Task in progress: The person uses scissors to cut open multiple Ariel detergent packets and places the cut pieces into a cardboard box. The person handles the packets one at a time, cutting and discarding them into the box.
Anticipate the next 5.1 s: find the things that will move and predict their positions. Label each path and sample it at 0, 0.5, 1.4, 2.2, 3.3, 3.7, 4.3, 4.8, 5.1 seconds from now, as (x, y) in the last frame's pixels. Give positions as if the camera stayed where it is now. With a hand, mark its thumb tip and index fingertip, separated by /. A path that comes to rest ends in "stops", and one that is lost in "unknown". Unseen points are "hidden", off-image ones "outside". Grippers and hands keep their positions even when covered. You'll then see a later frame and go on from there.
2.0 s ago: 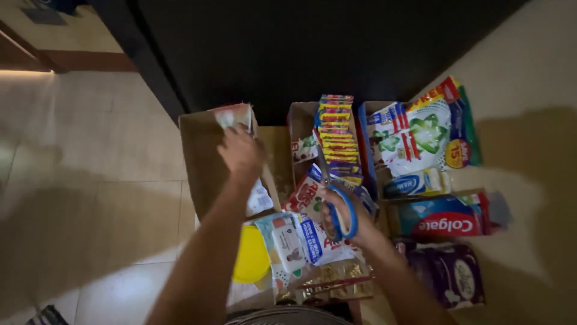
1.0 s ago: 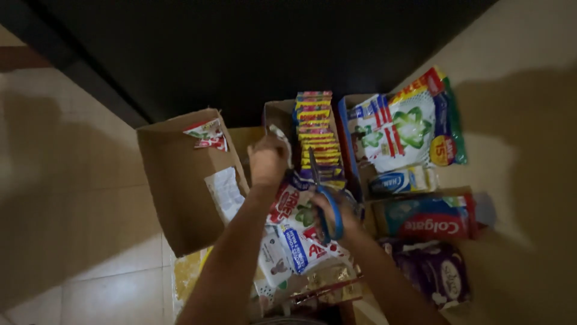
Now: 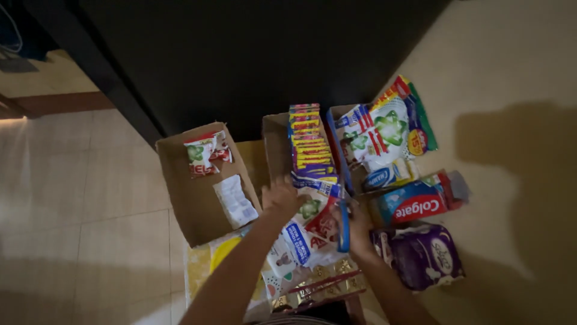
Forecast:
blue-handled scissors: (343, 215) (347, 242) (356, 226) (356, 231) (315, 245) (298, 247) (287, 236) stops
Ariel detergent packet: (308, 206) (309, 210) (293, 168) (234, 182) (239, 185) (241, 186) (243, 184) stops
Ariel detergent packet: (330, 204) (339, 211) (328, 165) (288, 172) (289, 174) (286, 176) stops
left hand: (308, 195)/(286, 175) (304, 200)/(297, 201) (281, 147)/(278, 134) (255, 178)/(243, 165) (264, 227)/(270, 192) (264, 228)/(266, 202) (265, 224)/(266, 200) (262, 228)/(264, 204) (262, 228)/(264, 202)
right hand: (331, 209)/(337, 203) (347, 247)/(352, 227) (369, 213)/(364, 204) (351, 236)/(359, 223) (304, 253)/(305, 244) (290, 248)/(286, 251) (286, 233)/(279, 243) (283, 237)/(278, 239) (282, 230)/(276, 236)

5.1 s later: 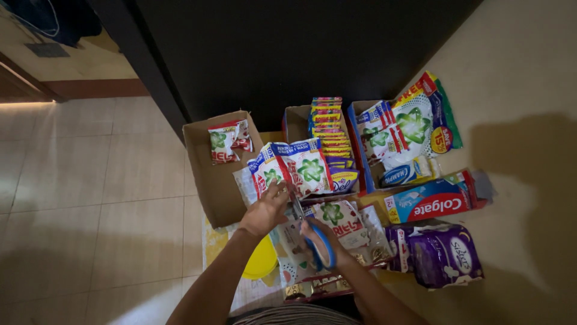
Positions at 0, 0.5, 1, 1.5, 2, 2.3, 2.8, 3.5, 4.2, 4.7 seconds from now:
blue-handled scissors: (308, 227) (304, 222) (305, 217) (305, 204) (314, 194) (317, 204) (303, 191) (302, 186) (302, 182) (320, 178)
Ariel detergent packet: (270, 173) (270, 173) (272, 173) (273, 172) (276, 180) (272, 183) (273, 182) (273, 179) (275, 185) (296, 180)
left hand: (283, 220)/(287, 194) (285, 217)/(287, 195) (287, 206)/(288, 200) (287, 205)/(290, 198) (278, 172)/(272, 164) (276, 154)/(267, 145) (271, 154)/(271, 154) (273, 153)/(273, 150) (274, 161)/(279, 157) (312, 150)/(312, 143)
right hand: (304, 223)/(297, 229) (302, 215)/(290, 222) (299, 208)/(296, 220) (301, 197)/(300, 210) (308, 175)/(308, 209) (312, 197)/(320, 220) (295, 177)/(300, 206) (296, 174)/(303, 203) (295, 173)/(302, 193) (300, 180)/(313, 162)

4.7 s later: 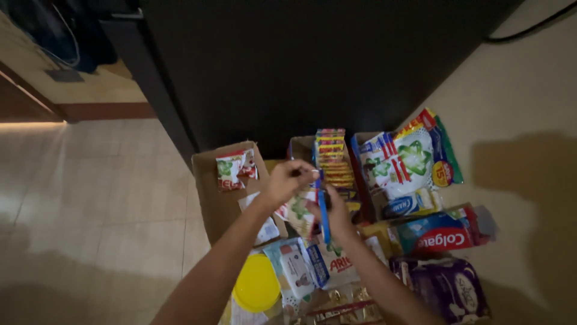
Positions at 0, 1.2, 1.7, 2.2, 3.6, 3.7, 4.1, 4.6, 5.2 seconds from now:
blue-handled scissors: (323, 204) (343, 216) (337, 235) (333, 282) (316, 267) (315, 264) (312, 258) (312, 255) (310, 251)
left hand: (315, 177)/(315, 171) (284, 187)/(283, 174) (279, 219)/(270, 223) (296, 237)/(285, 221) (297, 239)/(294, 238) stops
right hand: (304, 206)/(316, 188) (326, 219)/(337, 211) (321, 235)/(330, 230) (325, 285)/(325, 288) (307, 262)/(314, 281) (306, 259)/(312, 279) (302, 251)/(305, 270) (303, 250)/(307, 265) (303, 245)/(305, 261)

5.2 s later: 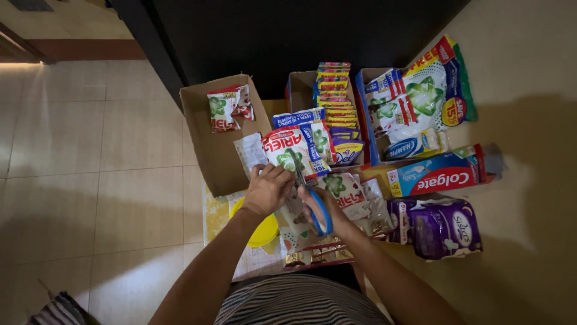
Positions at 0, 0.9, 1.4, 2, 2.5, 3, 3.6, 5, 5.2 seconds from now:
blue-handled scissors: (308, 193) (309, 192) (310, 193) (346, 183) (334, 206) (337, 200) (324, 194) (318, 178) (317, 172)
Ariel detergent packet: (295, 153) (294, 153) (294, 153) (304, 136) (301, 133) (294, 150) (291, 156) (294, 163) (295, 164)
left hand: (293, 182)/(290, 181) (269, 159)/(268, 157) (270, 146)/(268, 146) (281, 109)/(279, 107) (286, 109)/(285, 105) (283, 157)/(284, 150) (283, 160)/(279, 149) (284, 159)/(276, 163) (285, 159)/(277, 163)
right hand: (301, 187)/(303, 203) (306, 180)/(303, 196) (305, 180)/(306, 198) (341, 166)/(342, 195) (324, 189)/(332, 212) (334, 163)/(322, 215) (313, 176)/(321, 201) (315, 177)/(315, 187) (310, 172)/(313, 183)

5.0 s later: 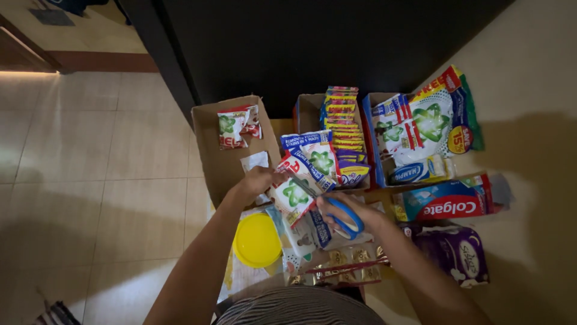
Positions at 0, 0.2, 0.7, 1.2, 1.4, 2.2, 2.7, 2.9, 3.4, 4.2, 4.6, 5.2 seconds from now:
blue-handled scissors: (325, 202) (324, 197) (321, 195) (351, 174) (349, 185) (366, 179) stops
Ariel detergent packet: (300, 184) (301, 185) (302, 187) (318, 174) (318, 174) (318, 174) (318, 174) (318, 174) (319, 158) (256, 175) (266, 180) (287, 187)
Ariel detergent packet: (316, 155) (316, 155) (316, 155) (316, 155) (316, 155) (316, 155) (316, 155) (316, 155) (316, 155) (316, 155) (318, 158) (391, 149)
cut Ariel packet half with green logo: hidden hidden hidden (283, 174) (278, 181) (298, 169) (298, 156) (254, 125) (236, 126) stops
left hand: (291, 179)/(283, 182) (291, 179)/(283, 183) (292, 181)/(284, 185) (271, 160)/(265, 164) (273, 160)/(265, 163) (273, 176)/(271, 169) (263, 188)/(260, 175) (272, 193)/(274, 183) (265, 172)/(265, 170) (235, 154)/(233, 158) (252, 155)/(255, 158) (324, 138)/(313, 133)
right hand: (321, 198)/(321, 208) (316, 193)/(318, 204) (315, 189)/(319, 203) (339, 186)/(352, 165) (344, 199)/(357, 164) (315, 176)/(318, 170) (301, 156)/(302, 154) (275, 119)/(279, 106) (310, 163)/(305, 133) (282, 167)/(281, 140) (305, 175)/(310, 172) (374, 131)/(363, 128)

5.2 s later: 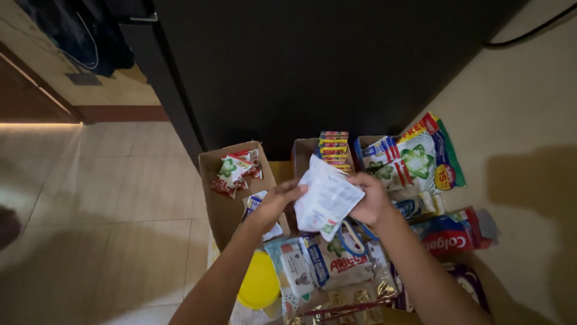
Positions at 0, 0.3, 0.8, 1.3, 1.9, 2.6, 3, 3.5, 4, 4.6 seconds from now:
blue-handled scissors: (350, 231) (350, 231) (350, 231) (345, 221) (341, 230) (330, 293) (311, 272) stops
Ariel detergent packet: (325, 197) (313, 198) (295, 184) (285, 214) (281, 224) stops
left hand: (305, 186)/(297, 183) (295, 198)/(289, 192) (276, 190)/(270, 181) (264, 232)/(272, 225) (277, 217)/(263, 222) (282, 237)/(277, 223) (291, 238)/(277, 221) stops
right hand: (347, 179)/(339, 177) (340, 183)/(340, 183) (326, 176)/(326, 171) (324, 225)/(322, 219) (343, 250)/(353, 231) (327, 292)/(328, 304) (307, 269)/(309, 285) (303, 264)/(305, 286) (305, 261)/(304, 283) (307, 266)/(308, 284)

